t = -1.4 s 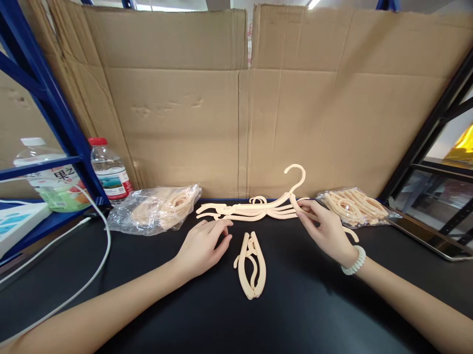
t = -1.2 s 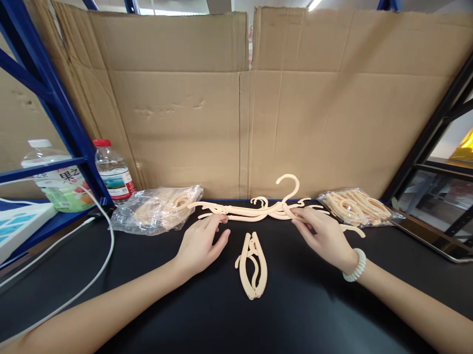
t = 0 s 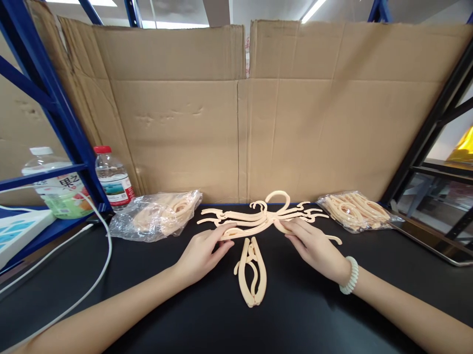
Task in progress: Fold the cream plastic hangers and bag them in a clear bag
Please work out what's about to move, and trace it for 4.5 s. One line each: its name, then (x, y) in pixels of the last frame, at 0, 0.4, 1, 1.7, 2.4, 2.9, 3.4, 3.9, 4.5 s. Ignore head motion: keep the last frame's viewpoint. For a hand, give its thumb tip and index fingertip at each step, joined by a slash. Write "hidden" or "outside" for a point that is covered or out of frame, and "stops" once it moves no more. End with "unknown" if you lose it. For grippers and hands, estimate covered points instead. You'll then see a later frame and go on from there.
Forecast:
cream plastic folding hanger: (272, 219) (267, 223) (265, 220) (258, 213) (266, 272) (269, 271) (268, 294) (264, 278) (267, 295)
left hand: (230, 242)/(235, 224) (228, 237)/(224, 250) (228, 229)/(225, 242) (230, 228)/(228, 232) (250, 250)/(244, 262) (257, 265)/(258, 259) (263, 274)/(263, 267) (258, 264)/(256, 258) (268, 275)/(265, 267)
right hand: (289, 232)/(279, 224) (290, 232)/(283, 226) (309, 217)/(303, 217) (299, 224)/(296, 211) (276, 261)/(263, 234) (273, 261)/(264, 238) (269, 270)/(265, 272) (273, 261)/(269, 265) (264, 275)/(267, 276)

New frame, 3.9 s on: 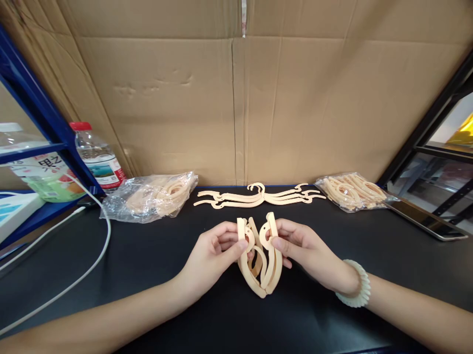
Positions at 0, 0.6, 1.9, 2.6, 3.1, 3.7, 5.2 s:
cream plastic folding hanger: (259, 256) (262, 270) (282, 243) (267, 239) (262, 236) (263, 238) hidden
folded cream plastic hanger: (254, 252) (254, 252) (250, 247) (245, 237) (242, 233) stops
left hand: (253, 242)/(251, 237) (263, 252)/(260, 245) (252, 275)/(264, 248) (249, 290)/(263, 241) (247, 283)/(259, 238) (246, 282)/(260, 237) (246, 282)/(263, 240)
right hand: (269, 240)/(265, 243) (259, 253)/(262, 253) (275, 225)/(275, 210) (251, 264)/(253, 223) (255, 256)/(250, 220) (261, 261)/(251, 225) unknown

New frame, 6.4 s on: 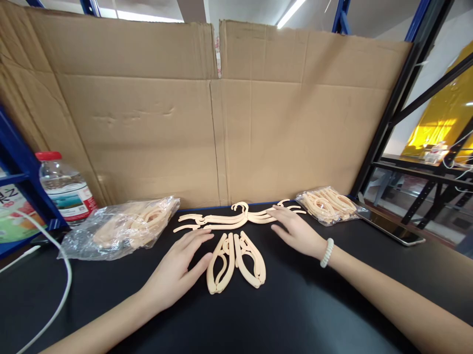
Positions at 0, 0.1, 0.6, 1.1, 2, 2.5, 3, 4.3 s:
cream plastic folding hanger: (246, 220) (246, 220) (248, 226) (255, 202) (246, 218) (243, 229) (242, 220) (234, 222)
left hand: (212, 256)/(217, 238) (212, 256)/(217, 241) (212, 260)/(218, 249) (199, 243)/(203, 236) (203, 247)/(188, 211) (203, 248)/(193, 235) (203, 248)/(208, 230) (195, 235)/(197, 227)
right hand: (272, 227)/(262, 214) (275, 223)/(266, 213) (270, 228)/(271, 232) (274, 219)/(275, 217) (272, 232)/(264, 231) (273, 237)/(266, 236) (270, 234)/(261, 231) (279, 216)/(280, 207)

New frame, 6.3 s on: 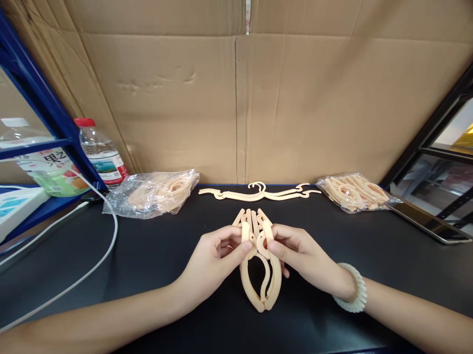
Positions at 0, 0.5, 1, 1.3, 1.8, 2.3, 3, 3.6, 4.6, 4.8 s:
cream plastic folding hanger: (260, 265) (262, 273) (272, 250) (301, 225) (292, 231) stops
cream plastic folding hanger: (263, 196) (263, 196) (263, 196) (263, 196) (263, 196) (263, 196) (271, 180) (273, 188) (258, 197) (259, 194)
left hand: (254, 244)/(256, 244) (260, 252)/(258, 248) (247, 235)/(246, 224) (230, 221)/(231, 205) (232, 224)/(234, 209) (233, 226)/(236, 212) (226, 215)/(227, 207) (219, 214)/(207, 186) (227, 224)/(210, 184) (230, 224)/(231, 201)
right hand: (265, 244)/(265, 254) (260, 257)/(265, 260) (275, 226)/(273, 229) (293, 204)/(288, 197) (293, 205)/(290, 201) (293, 203)/(286, 197) (300, 193)/(301, 194) (306, 196)/(310, 199) (295, 206)/(299, 209) (295, 206)/(297, 208)

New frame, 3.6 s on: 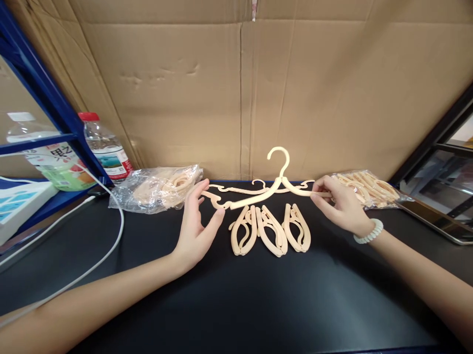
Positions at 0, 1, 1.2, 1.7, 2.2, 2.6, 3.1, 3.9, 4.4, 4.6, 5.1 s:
cream plastic folding hanger: (279, 184) (264, 193) (265, 190) (265, 192) (265, 191) (262, 189) (260, 192) (258, 234) (259, 234) (257, 235) (254, 242)
left hand: (223, 209)/(211, 181) (231, 220)/(214, 180) (235, 220)/(235, 197) (233, 211)/(231, 202) (231, 209)/(230, 201) (230, 210)/(230, 202) (225, 203)/(225, 203) (245, 220)/(239, 232) (248, 231)/(250, 231) (250, 228)/(249, 227) (250, 229)/(243, 223)
right hand: (312, 193)/(316, 196) (301, 203)/(305, 206) (300, 202)/(303, 205) (299, 200)/(298, 202) (302, 197)/(301, 197) (303, 198)/(299, 195) (303, 197)/(300, 187) (281, 252)/(265, 241) (280, 264)/(258, 234) (279, 271)/(255, 236) (280, 269)/(258, 237)

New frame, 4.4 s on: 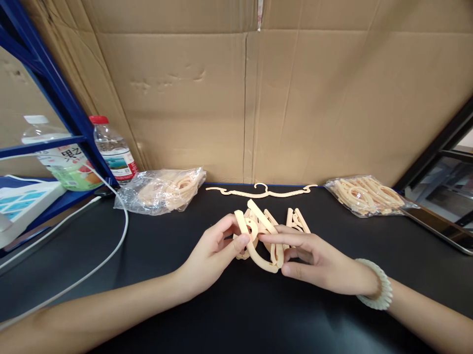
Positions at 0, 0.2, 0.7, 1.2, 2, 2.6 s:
cream plastic folding hanger: (262, 239) (260, 239) (256, 247) (258, 249) (268, 250) (311, 216)
left hand: (251, 235)/(253, 235) (253, 233)/(252, 231) (252, 233)/(246, 227) (253, 234)/(245, 228) (257, 241)/(251, 231) (238, 218)/(236, 214)
right hand: (282, 269)/(260, 238) (281, 276)/(258, 241) (283, 274)/(260, 241) (285, 273)/(264, 242) (286, 280)/(259, 240) (304, 206)/(298, 203)

